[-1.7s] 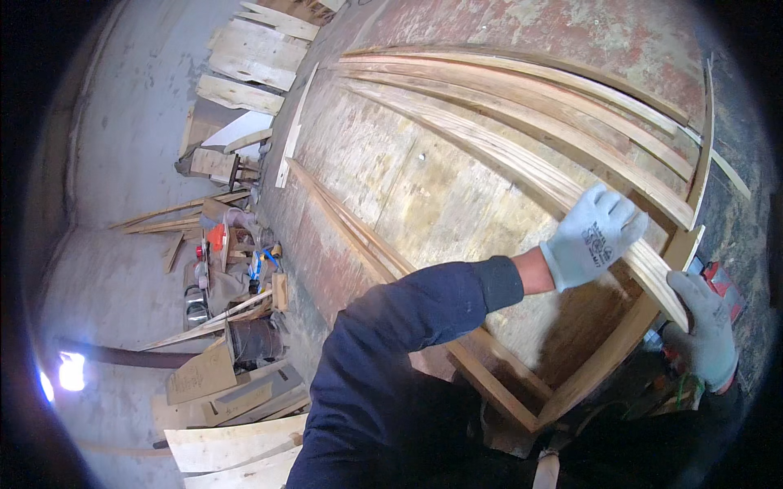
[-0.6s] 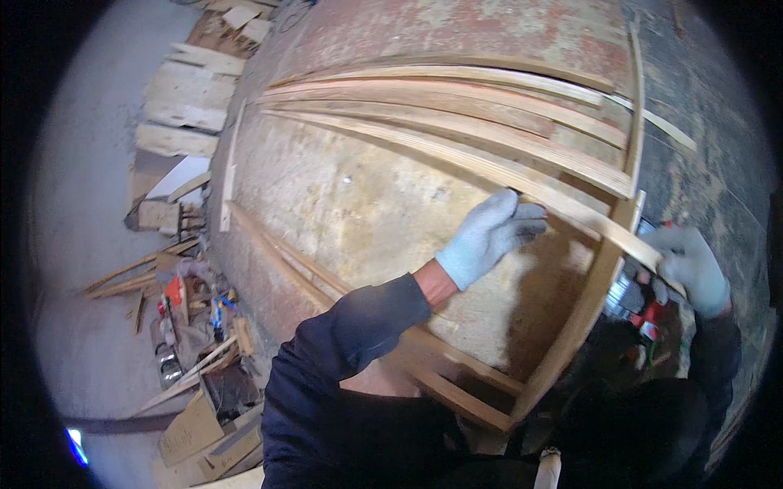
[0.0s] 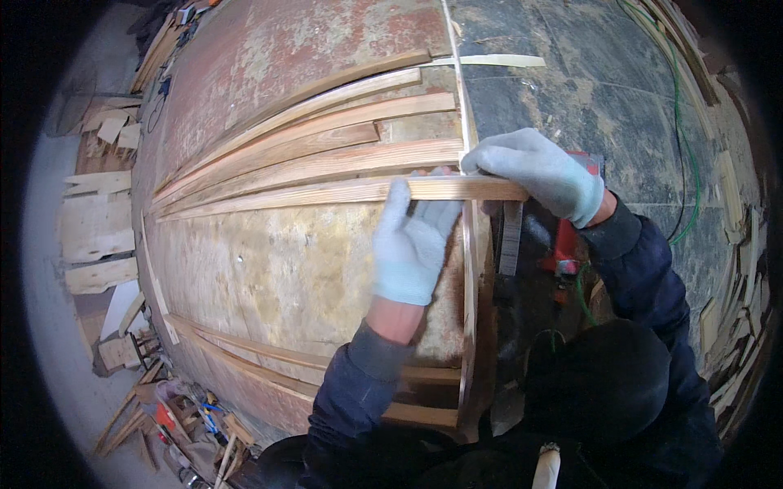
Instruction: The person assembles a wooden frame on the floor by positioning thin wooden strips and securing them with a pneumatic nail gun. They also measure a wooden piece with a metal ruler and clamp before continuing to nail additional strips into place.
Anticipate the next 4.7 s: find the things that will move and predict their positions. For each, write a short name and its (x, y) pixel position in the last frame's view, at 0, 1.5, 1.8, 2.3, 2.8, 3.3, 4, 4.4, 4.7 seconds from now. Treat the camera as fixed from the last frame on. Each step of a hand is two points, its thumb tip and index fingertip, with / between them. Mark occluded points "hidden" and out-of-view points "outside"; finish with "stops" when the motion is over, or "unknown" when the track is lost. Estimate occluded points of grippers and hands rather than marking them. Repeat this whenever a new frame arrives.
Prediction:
pale wood strip with striped grain: (330, 193) (251, 222) (250, 237) (224, 74) (184, 70) stops
wood strip with a dark bark edge: (294, 97) (294, 97) (294, 97) (294, 97) (294, 97) (294, 97) (294, 97) (294, 97) (272, 110)
red pneumatic nail gun: (563, 232) (554, 203) (556, 202) (556, 200) (553, 204) (543, 179) stops
left hand: (394, 185)/(418, 172) (284, 210)/(305, 205) (280, 233)/(293, 232) (250, 57)/(276, 56) (315, 180)/(306, 173) (369, 203)/(353, 196) (381, 203)/(358, 196) (384, 202)/(357, 195) (390, 204)/(362, 198)
right hand: (482, 156)/(474, 178) (575, 207)/(570, 212) (563, 210)/(559, 205) (561, 211)/(557, 210) (561, 216)/(563, 217) (549, 141)/(555, 138) (417, 22)/(425, 31) (420, 8)/(432, 4) (375, 65)/(382, 56)

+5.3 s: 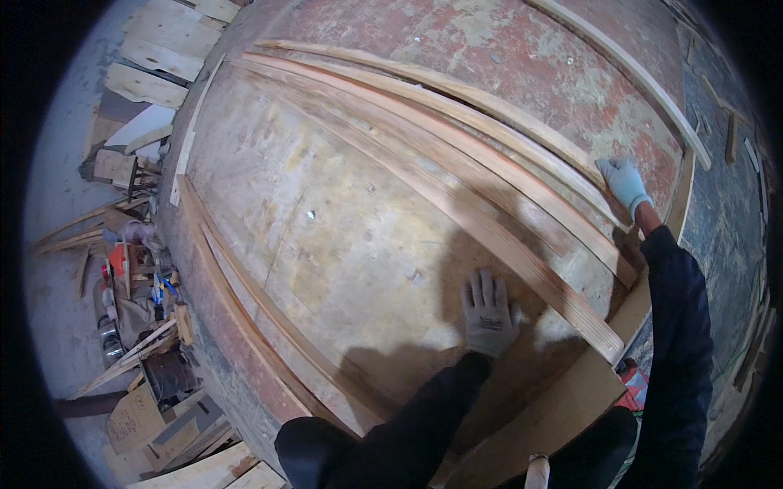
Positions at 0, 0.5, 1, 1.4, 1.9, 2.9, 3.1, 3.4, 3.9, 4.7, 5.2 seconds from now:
long pinkish wood strip: (453, 138) (453, 138) (457, 141) (454, 136) (441, 132) (422, 130) (427, 133) (429, 136) (438, 141) (442, 135) (457, 159)
wood strip with a dark bark edge: (455, 88) (457, 81) (476, 83) stops
right hand: (598, 160)/(607, 173) (607, 155)/(615, 152) (560, 248)/(571, 207) (554, 256)/(567, 224) (580, 242)/(584, 231) (531, 231)/(546, 213) (543, 235)/(559, 212) (542, 238)/(556, 219) (564, 236)/(576, 220) (571, 218)/(579, 202) (546, 240)/(551, 223)

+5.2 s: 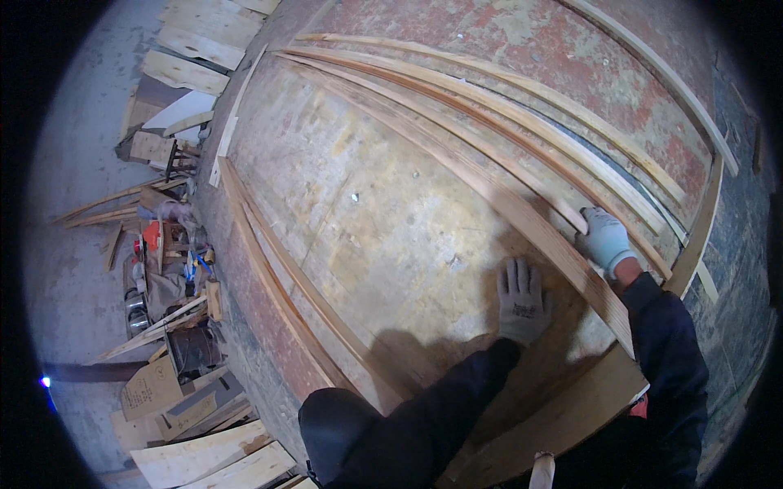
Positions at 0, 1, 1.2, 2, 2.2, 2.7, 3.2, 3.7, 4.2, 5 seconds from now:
long pinkish wood strip: (487, 119) (487, 119) (487, 119) (513, 143) (512, 206) (542, 330) (454, 363) (463, 299) (531, 283) (567, 287)
shorter brownish wood strip with a dark tip: (465, 133) (539, 57) (573, 48) (575, 61) stops
red pneumatic nail gun: (640, 407) (640, 407) (640, 407) (640, 407) (640, 407) (640, 407) (640, 407) (640, 407) (640, 407) (626, 393)
left hand: (548, 293)/(533, 266) (547, 294)/(533, 266) (548, 293)/(533, 266) (548, 293)/(533, 265) (548, 292)/(532, 264) (548, 291)/(537, 260) (484, 275)/(511, 260) (491, 234)/(526, 215) (575, 304)/(584, 295) (617, 319)/(618, 306)
right hand: (580, 235)/(585, 219) (655, 183)/(663, 169) (658, 174)/(671, 147) (617, 242)/(637, 225) (611, 301)/(635, 284) (581, 356)/(605, 331) (603, 351)/(618, 339) (623, 383)/(639, 370) (633, 396)/(648, 389) (628, 416)/(631, 415)

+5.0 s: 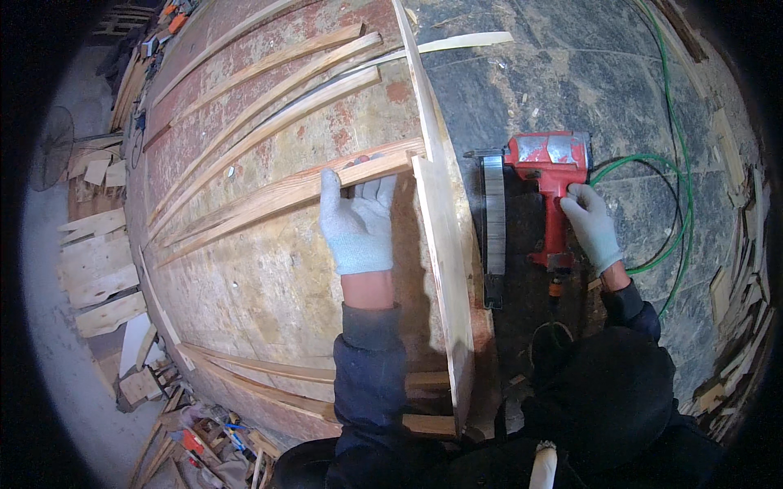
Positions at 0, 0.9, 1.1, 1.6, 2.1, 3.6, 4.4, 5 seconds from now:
red pneumatic nail gun: (538, 189) (550, 206) (549, 204) (545, 205) (544, 206) (537, 201) stops
left hand: (324, 172)/(347, 160) (333, 168)/(351, 157) (331, 169)/(349, 156) (333, 172)/(354, 159) (336, 174)/(355, 163) (340, 175)/(357, 163) (365, 188)/(350, 166) (406, 184)/(411, 160)
right hand: (563, 203)/(569, 198) (565, 212)/(557, 221) (564, 215)/(555, 226) (562, 221)/(551, 230) (562, 224)/(548, 228) (559, 226)/(546, 232) (564, 219)/(559, 238) (558, 217)/(559, 239)

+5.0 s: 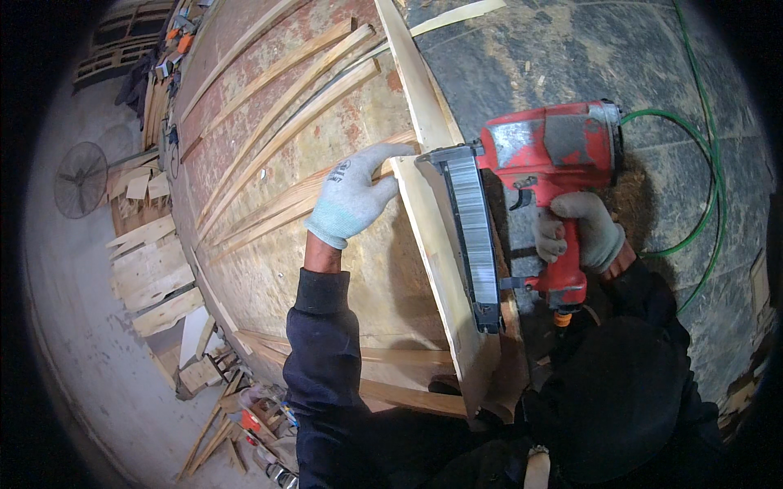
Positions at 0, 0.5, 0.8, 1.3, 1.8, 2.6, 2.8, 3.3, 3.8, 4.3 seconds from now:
red pneumatic nail gun: (538, 187) (539, 189) (540, 190) (535, 187) (535, 189) (533, 190) (534, 191) (535, 189) (574, 106) (554, 53)
left hand: (401, 179)/(406, 153) (400, 182)/(408, 155) (396, 183)/(398, 151) (340, 201)/(331, 183) (341, 202)/(331, 186) (340, 202)/(332, 185) (340, 202)/(331, 184) (339, 202)/(332, 186) (343, 199)/(337, 184) (377, 191)/(373, 178)
right hand: (558, 201)/(562, 224) (560, 208)/(562, 232) (559, 206)/(559, 228) (556, 201)/(558, 222) (555, 207)/(557, 228) (558, 210)/(560, 234) (558, 210)/(562, 235) (559, 205)/(555, 228) (592, 123)/(596, 128) (601, 96)/(601, 80)

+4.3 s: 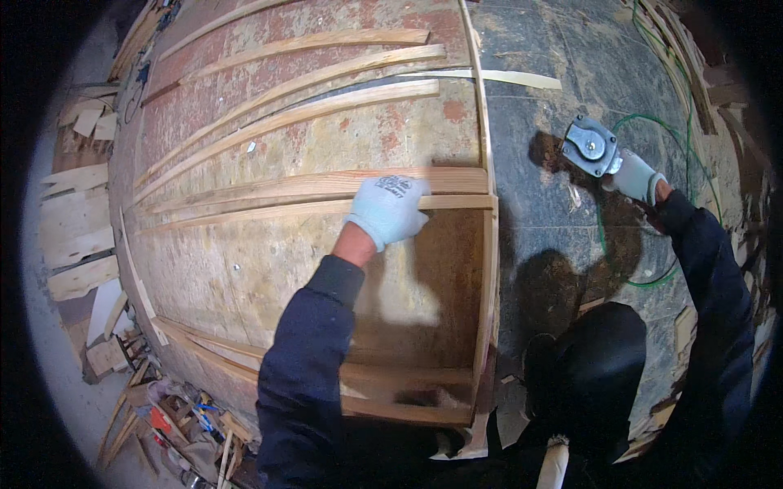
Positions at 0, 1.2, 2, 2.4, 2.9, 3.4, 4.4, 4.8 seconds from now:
pale wood strip with striped grain: (232, 16) (232, 16) (232, 16) (232, 16) (232, 16) outside (288, 26) (267, 67)
long pinkish wood strip: (324, 208) (278, 225) (233, 211) stops
shorter brownish wood strip with a dark tip: (275, 48) (275, 48) (275, 48) (280, 47) (272, 44) (265, 63) (262, 98) (270, 88)
red pneumatic nail gun: (593, 149) (586, 130) (588, 29) (588, 36) (582, 21) outside stops
left hand: (426, 211)/(421, 196) (411, 234)/(414, 233) (372, 72)/(358, 83) (348, 34)/(318, 53) (337, 38)/(330, 44) (318, 57)/(323, 60) (297, 89)/(311, 80) (310, 77)/(323, 63)
right hand: (603, 184)/(605, 172) (600, 168)/(600, 164) (605, 64)/(600, 42) (602, 71)/(602, 44) (592, 37)/(586, 32) outside (458, 17)/(445, 0) (423, 22)/(422, 36)

